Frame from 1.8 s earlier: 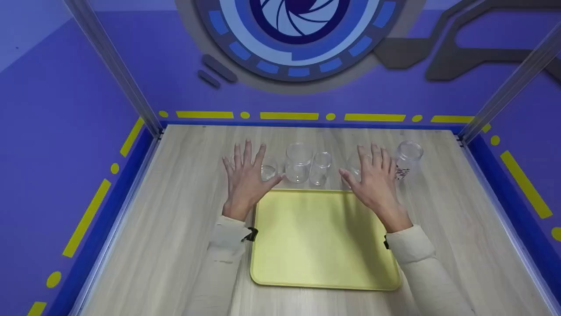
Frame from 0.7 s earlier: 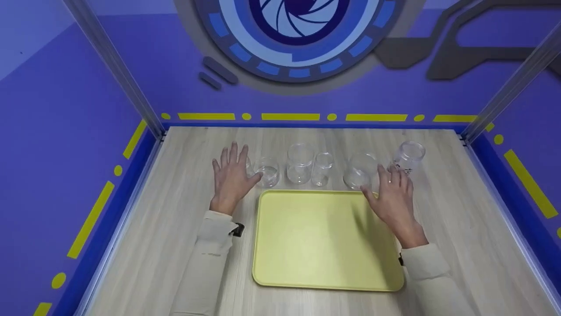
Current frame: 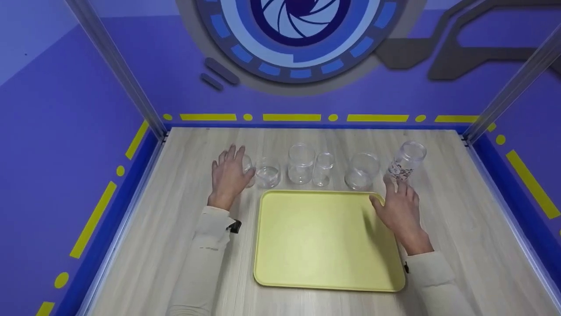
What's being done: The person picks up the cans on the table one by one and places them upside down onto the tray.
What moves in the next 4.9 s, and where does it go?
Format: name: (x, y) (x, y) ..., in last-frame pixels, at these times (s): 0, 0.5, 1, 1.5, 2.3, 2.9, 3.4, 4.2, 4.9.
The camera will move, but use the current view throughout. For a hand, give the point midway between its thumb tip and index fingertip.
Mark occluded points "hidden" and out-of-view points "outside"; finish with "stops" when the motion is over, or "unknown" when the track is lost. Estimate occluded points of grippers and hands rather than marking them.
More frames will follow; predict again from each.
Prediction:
left hand: (252, 161) (252, 159) (252, 160) (252, 162) (251, 163) (252, 163) (250, 165) (243, 164) (239, 164)
right hand: (382, 190) (386, 201) (389, 211) (392, 219) stops

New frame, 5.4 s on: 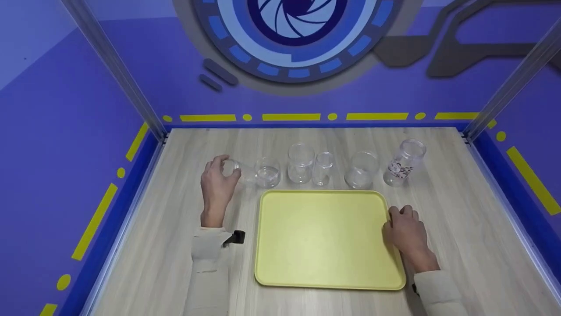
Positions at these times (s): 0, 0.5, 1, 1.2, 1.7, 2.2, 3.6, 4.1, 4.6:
plain clear plastic can: (241, 174) (244, 174) (253, 177) (258, 177) (268, 179) (278, 181) (295, 190) (298, 191) (302, 194)
left hand: (238, 167) (241, 170) (247, 174) (249, 176) (256, 178) (262, 182) (277, 189) (280, 189) (283, 191)
right hand: (392, 221) (393, 220) (392, 220) (392, 220) (392, 220) (393, 220) (384, 206) (375, 201) (362, 199)

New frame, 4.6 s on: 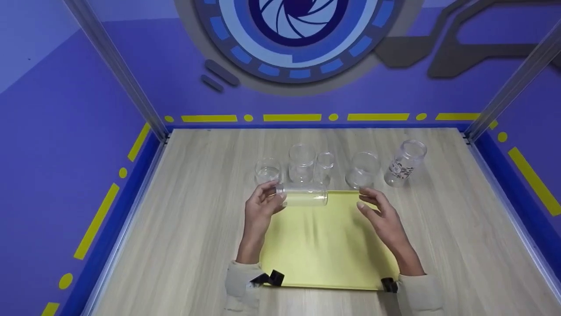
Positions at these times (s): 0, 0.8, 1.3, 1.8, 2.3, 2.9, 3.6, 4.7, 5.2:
plain clear plastic can: (302, 194) (308, 196) (311, 197) (314, 198) (317, 198) (327, 197) (345, 195) (359, 199) (363, 202)
left hand: (284, 191) (290, 193) (292, 193) (296, 195) (298, 195) (290, 192) (280, 182) (270, 184) (265, 188)
right hand: (362, 199) (339, 199) (333, 200) (337, 198) (339, 198) (349, 196) (365, 193) (371, 195) (374, 198)

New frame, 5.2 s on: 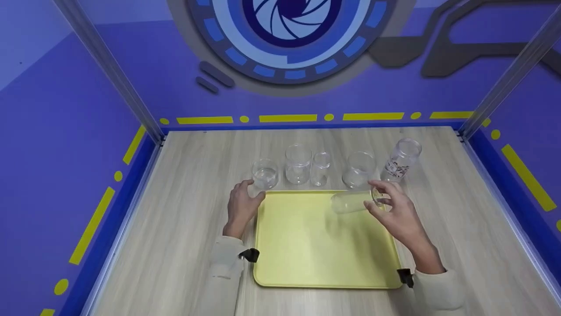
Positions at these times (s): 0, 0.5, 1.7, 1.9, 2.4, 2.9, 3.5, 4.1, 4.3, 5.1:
plain clear plastic can: (359, 201) (361, 204) (365, 211) (366, 211) (368, 216) (371, 221) (372, 225) (372, 227) stops
left hand: (262, 189) (263, 196) (264, 207) stops
right hand: (370, 197) (370, 200) (372, 207) (373, 206) (374, 208) (376, 212) (374, 217) (373, 221) (372, 223) (369, 226)

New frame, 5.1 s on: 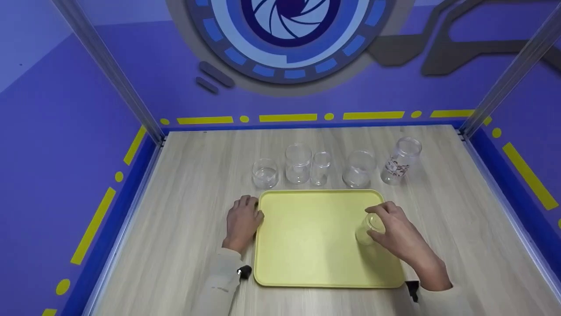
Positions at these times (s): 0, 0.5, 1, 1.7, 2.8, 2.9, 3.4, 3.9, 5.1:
right hand: (369, 225) (368, 222) (375, 208) (384, 189) (398, 160) (399, 158) (402, 152) stops

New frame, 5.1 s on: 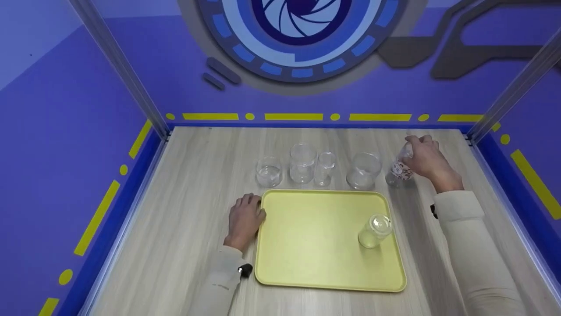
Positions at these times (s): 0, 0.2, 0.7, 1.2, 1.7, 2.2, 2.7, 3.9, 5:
tall clear can with floral label: (405, 163) (405, 164) (403, 164) (402, 165) (403, 166) (410, 165) (416, 167) (421, 177) (415, 183)
right hand: (406, 151) (406, 152) (409, 152) (411, 152) (416, 153) (425, 154) (433, 157) (446, 169) (443, 177)

